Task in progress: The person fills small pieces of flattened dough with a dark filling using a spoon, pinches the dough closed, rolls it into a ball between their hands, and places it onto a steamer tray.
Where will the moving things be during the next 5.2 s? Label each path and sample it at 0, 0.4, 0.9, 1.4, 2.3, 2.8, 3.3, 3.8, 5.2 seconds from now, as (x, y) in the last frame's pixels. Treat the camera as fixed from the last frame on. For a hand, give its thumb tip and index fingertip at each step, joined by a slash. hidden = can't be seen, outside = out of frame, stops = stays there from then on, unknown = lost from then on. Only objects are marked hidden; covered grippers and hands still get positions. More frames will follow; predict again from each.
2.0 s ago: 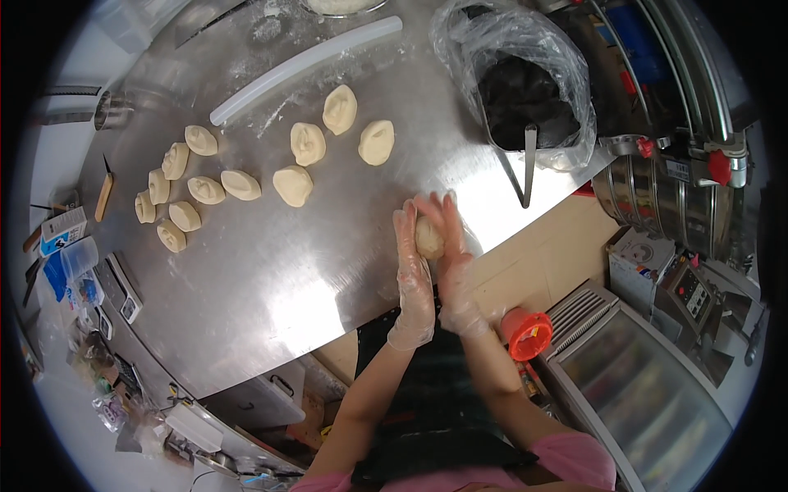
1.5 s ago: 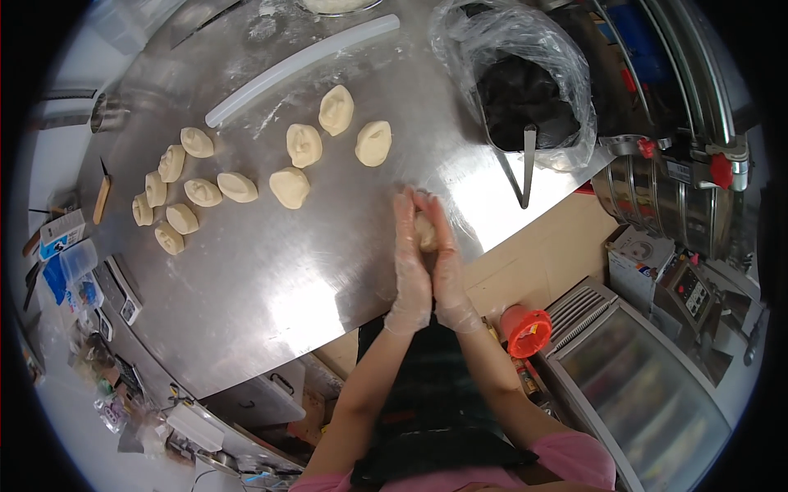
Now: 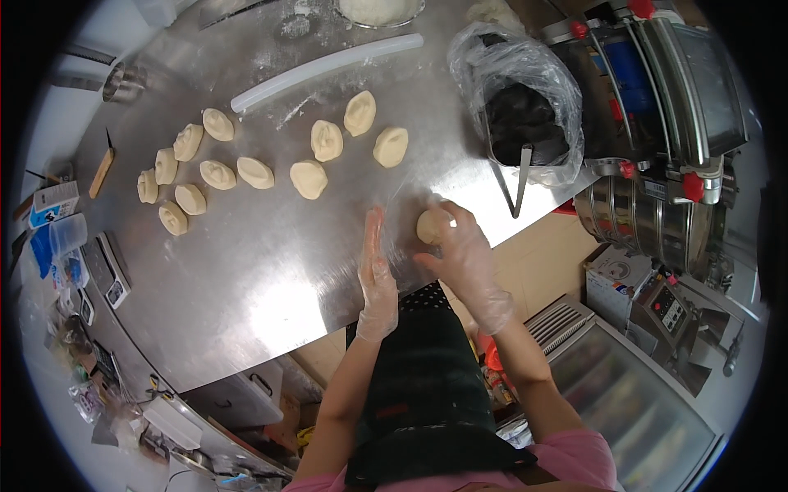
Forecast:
round filled dough bun: (431, 226) (470, 243) (655, 266) (674, 243) (659, 232) (664, 240) (668, 242) (655, 239) (701, 246)
left hand: (377, 256)/(369, 213) (419, 225)/(455, 219) (620, 229)/(613, 239) (576, 213)/(559, 218) (676, 257)/(674, 254) (667, 254)/(657, 249) (670, 236)/(659, 234) (669, 239)/(664, 239) (653, 234)/(649, 228)
right hand: (422, 250)/(434, 202) (459, 262)/(469, 219) (650, 273)/(661, 254) (674, 250)/(679, 238) (658, 242)/(660, 231) (661, 250)/(665, 234) (671, 250)/(668, 234) (656, 241)/(654, 239) (688, 261)/(684, 258)

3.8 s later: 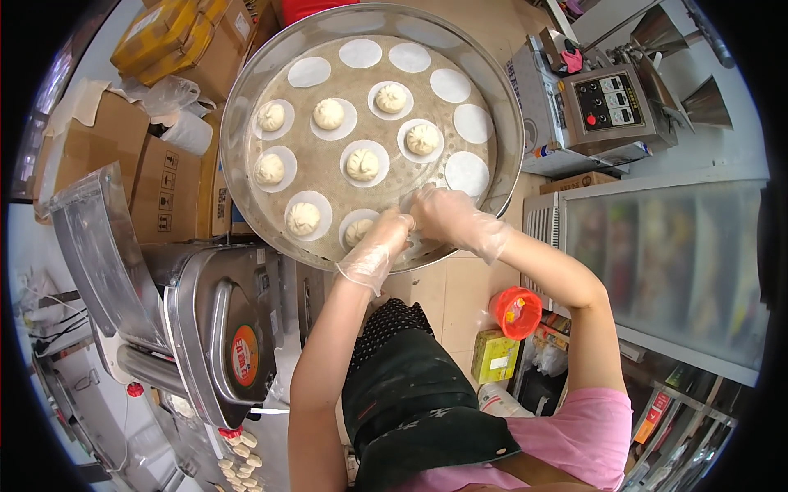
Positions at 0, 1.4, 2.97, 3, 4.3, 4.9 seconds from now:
round filled dough bun: (419, 218) (391, 258) hidden hidden hidden hidden
flat metal filling spoon: (271, 412) (271, 412) (271, 412) (271, 412) (264, 401) (257, 386)
left hand: (411, 223)/(414, 222) (290, 422)/(303, 390) (295, 426)/(266, 427) (295, 426)/(266, 427) (278, 451)/(277, 434) (266, 448)/(263, 432)
right hand: (422, 218)/(424, 209) (383, 334)/(381, 330) (289, 429)/(278, 422) (289, 429)/(278, 422) (296, 397)/(274, 394) (268, 378)/(260, 375)

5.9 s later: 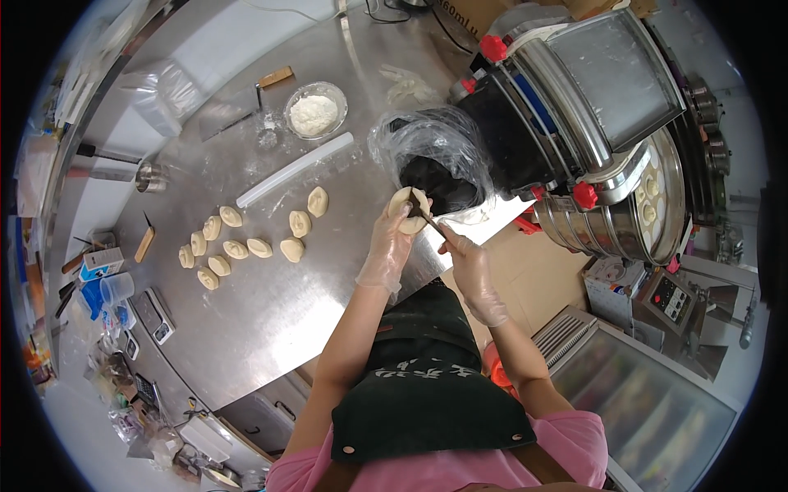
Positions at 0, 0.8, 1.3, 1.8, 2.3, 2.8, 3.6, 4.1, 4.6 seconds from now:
dough piece for a bun: (410, 209) (398, 210) (395, 210) (376, 220) (381, 217) (398, 215) stops
flat metal filling spoon: (426, 216) (419, 220) (413, 220) (438, 188) (437, 209) (417, 229) (419, 228) (408, 222) (423, 222)
left hand: (407, 203)/(413, 192) (389, 202)/(401, 189) (391, 203)/(393, 189) (374, 215)/(370, 204) (368, 209)/(378, 201) (396, 205)/(406, 197) (405, 209)/(394, 190) (389, 208)/(396, 191) (395, 211)/(395, 191)
right hand: (447, 248)/(440, 225) (451, 248)/(438, 228) (445, 250)/(429, 227) (462, 206)/(448, 190) (455, 225)/(443, 210) (451, 251)/(435, 233) (439, 259)/(430, 236) (430, 255)/(426, 230) (449, 245)/(441, 216)

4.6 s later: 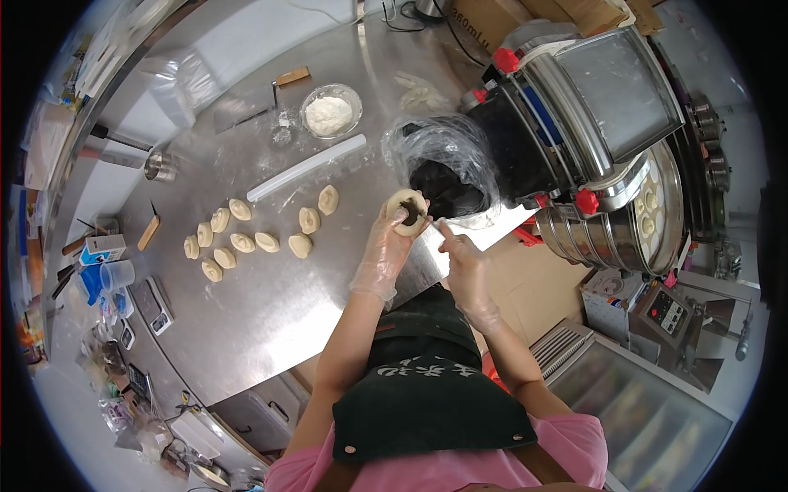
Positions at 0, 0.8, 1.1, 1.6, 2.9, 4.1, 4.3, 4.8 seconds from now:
dough piece for a bun: (408, 213) (374, 223) (391, 216) (390, 218) (398, 241) stops
flat metal filling spoon: (432, 223) (433, 214) (407, 219) (426, 225) (457, 224) stops
left hand: (406, 211)/(406, 192) (341, 212)/(370, 204) (357, 204)/(389, 197) (384, 211)/(390, 199) (402, 244)/(397, 217) (403, 246)/(411, 218) (402, 246)/(408, 219) (401, 244)/(403, 223)
right hand: (456, 246)/(449, 218) (448, 227)/(439, 216) (433, 244)/(423, 226) (443, 250)/(435, 232) (418, 258)/(424, 251) (420, 259)/(425, 245) (416, 258)/(421, 242) (414, 259)/(417, 245)

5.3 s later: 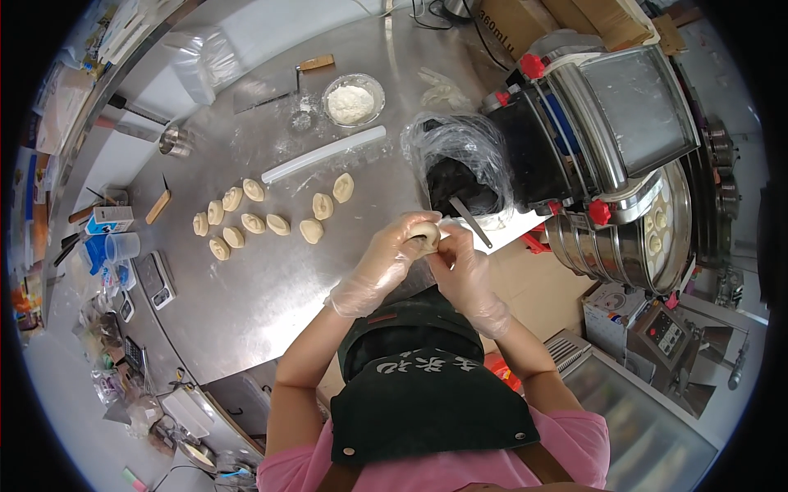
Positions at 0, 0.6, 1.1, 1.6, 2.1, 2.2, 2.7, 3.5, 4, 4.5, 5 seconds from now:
dough piece for a bun: (422, 237) (424, 226) (425, 221) (427, 224) (433, 233) (432, 234) (431, 238) (442, 268) (463, 280) (458, 276) (395, 264)
left hand: (425, 241)/(436, 220) (429, 234)/(434, 207) (422, 228)/(426, 200) (423, 228)/(428, 202) (434, 231)/(437, 206) (440, 232)/(436, 205) (405, 201)/(449, 214) (423, 214)/(472, 237) (453, 222)/(490, 252) (439, 262)/(471, 246) (366, 272)/(380, 247)
right hand: (430, 253)/(434, 234) (434, 244)/(441, 225) (435, 240)/(439, 228) (432, 239)/(438, 227) (436, 241)/(442, 226) (437, 239)/(443, 228) (444, 246)/(453, 225) (457, 271)/(446, 259) (473, 286)/(469, 273) (469, 287)/(468, 276) (393, 284)/(393, 249)

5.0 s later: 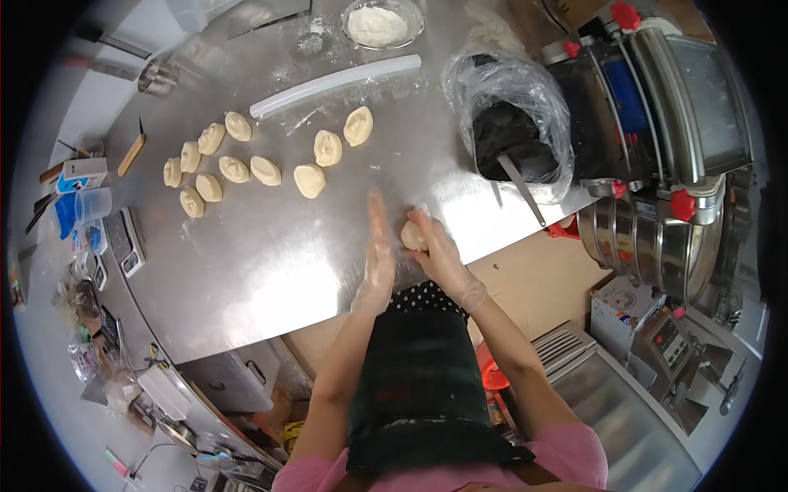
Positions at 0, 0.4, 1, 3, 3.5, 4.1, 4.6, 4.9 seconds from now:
dough piece for a bun: (414, 235) (413, 232) (418, 227) (710, 293) (675, 279) (707, 266) hidden hidden
left hand: (380, 244)/(397, 210) (386, 256)/(384, 216) (399, 258)/(389, 215) (497, 268)/(494, 243) (605, 245)/(585, 231) (547, 250)/(533, 239) (384, 256)/(382, 245) (317, 270)/(318, 260)
right hand: (408, 260)/(414, 215) (443, 246)/(444, 203) (452, 240)/(443, 197) (685, 292)/(700, 278) (662, 281)/(671, 276) (693, 291)/(691, 282) (380, 169)/(388, 130) (359, 146)/(356, 111)

